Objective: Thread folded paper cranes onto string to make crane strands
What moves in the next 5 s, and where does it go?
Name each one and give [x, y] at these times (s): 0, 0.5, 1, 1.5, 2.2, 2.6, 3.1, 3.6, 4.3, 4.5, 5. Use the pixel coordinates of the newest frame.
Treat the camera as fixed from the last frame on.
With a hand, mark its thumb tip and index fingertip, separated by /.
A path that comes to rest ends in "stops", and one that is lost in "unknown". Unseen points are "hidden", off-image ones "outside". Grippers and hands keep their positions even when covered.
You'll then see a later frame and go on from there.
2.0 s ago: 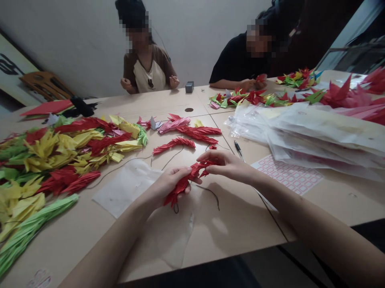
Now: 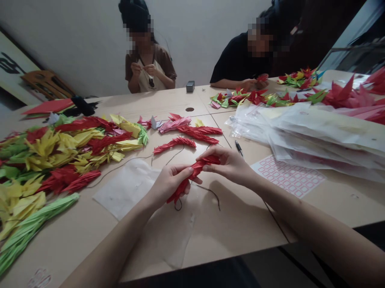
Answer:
left hand: [195, 168]/[201, 173] [196, 167]/[200, 164] [193, 166]/[198, 166] [192, 168]/[199, 164] [186, 166]/[194, 169] [191, 167]/[193, 181] [192, 168]/[199, 168] [192, 168]/[197, 166] [192, 170]/[199, 166] [193, 170]/[200, 165] [195, 173]/[199, 183]
right hand: [202, 169]/[200, 161] [203, 172]/[199, 164] [204, 173]/[200, 169] [203, 173]/[200, 169] [209, 163]/[209, 156] [202, 174]/[200, 169] [205, 168]/[203, 162] [204, 171]/[200, 166] [204, 171]/[201, 163] [204, 172]/[200, 168] [203, 173]/[197, 170]

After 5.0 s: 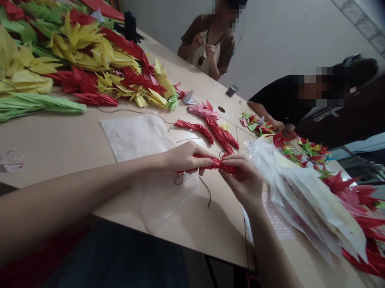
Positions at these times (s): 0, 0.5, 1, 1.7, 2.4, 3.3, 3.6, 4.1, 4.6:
left hand: [218, 164]/[212, 174] [217, 163]/[211, 168] [217, 162]/[214, 165] [216, 160]/[211, 162] [217, 162]/[212, 163] [216, 159]/[212, 162] [217, 161]/[212, 164] [212, 168]/[211, 166] [216, 169]/[215, 166]
right hand: [221, 168]/[222, 163] [217, 172]/[221, 160] [231, 162]/[225, 163] [229, 157]/[223, 160] [220, 161]/[217, 158] [236, 156]/[229, 158] [231, 159]/[229, 159] [215, 166]/[216, 162] [215, 166]/[218, 161]

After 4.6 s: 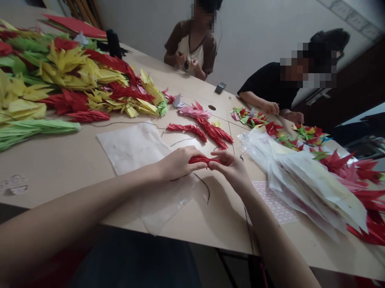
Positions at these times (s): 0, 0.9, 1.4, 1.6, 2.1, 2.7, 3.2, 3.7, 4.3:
red paper crane strand on dark string: [201, 160] [175, 134] [165, 131] [169, 136] [205, 150] hidden hidden hidden [260, 260]
left hand: [209, 165]/[209, 163] [179, 110]/[181, 122] [166, 109]/[168, 117] [166, 118]/[172, 122] [182, 153]/[192, 153] unknown
right hand: [208, 162]/[211, 157] [174, 166]/[170, 171] [169, 182]/[169, 195] [183, 169]/[184, 182] [264, 128]/[261, 145] unknown

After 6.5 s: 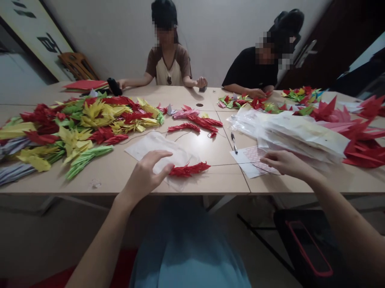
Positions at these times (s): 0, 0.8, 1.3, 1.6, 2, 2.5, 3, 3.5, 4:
red paper crane strand on dark string: [188, 170] [185, 173] [187, 175] [189, 176] [190, 177] [200, 164] [209, 167] [205, 172] [208, 181]
translucent plastic bag: [162, 156] [162, 156] [162, 156] [162, 156] [162, 156] [162, 152] [148, 158] [141, 157] [141, 157]
left hand: [173, 165]/[175, 155] [178, 178]/[181, 170] [178, 177]/[181, 169] [176, 179]/[182, 170] [176, 182]/[181, 173] [197, 197]/[205, 188] [159, 170]/[164, 161] [195, 175]/[200, 167] [207, 174]/[216, 171]
right hand: [257, 159]/[269, 166] [191, 179]/[186, 168] [195, 171]/[192, 169] [196, 176]/[191, 171] [198, 177]/[192, 181] [207, 171]/[207, 158] [224, 175]/[217, 167] [221, 174]/[213, 163] [218, 183]/[212, 177]

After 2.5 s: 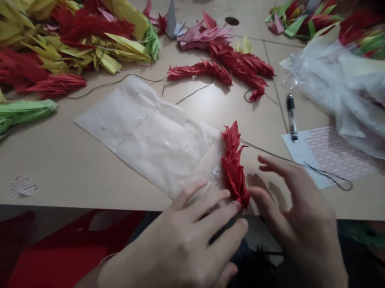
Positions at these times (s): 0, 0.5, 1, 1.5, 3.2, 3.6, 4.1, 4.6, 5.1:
red paper crane strand on dark string: [233, 166] [243, 166] [238, 179] [242, 199] [237, 160] [209, 116] [215, 130] [221, 133] [224, 135]
translucent plastic bag: [152, 140] [128, 135] [116, 131] stops
left hand: [234, 258]/[250, 235] [150, 166]/[159, 145] [221, 184]/[230, 168] [244, 187]/[260, 180] outside [189, 101]/[181, 105] [202, 129]/[200, 129] [221, 135]/[215, 129] [219, 135]/[212, 134]
right hand: [247, 185]/[254, 157] [275, 188]/[264, 172] [270, 188]/[262, 166] [261, 203]/[256, 197] [240, 151]/[235, 147] [220, 119]/[215, 121] [228, 134]/[226, 130] [232, 137]/[223, 131] [233, 141]/[233, 136]

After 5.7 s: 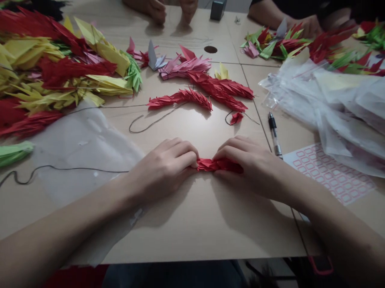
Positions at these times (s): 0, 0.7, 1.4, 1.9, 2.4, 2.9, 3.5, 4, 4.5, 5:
left hand: [197, 166]/[194, 170] [198, 167]/[203, 164] [196, 168]/[195, 171] [197, 167]/[195, 170] [197, 168]/[195, 171] [201, 175]/[197, 171] [201, 173]/[201, 171] [201, 172]/[200, 172] stops
right hand: [218, 168]/[217, 165] [217, 169]/[214, 165] [216, 170]/[220, 166] [219, 166]/[218, 173] [220, 170]/[219, 167] [215, 169]/[215, 169] [223, 166]/[223, 170] [222, 176]/[223, 174] [227, 177]/[221, 181] [219, 172]/[219, 177]

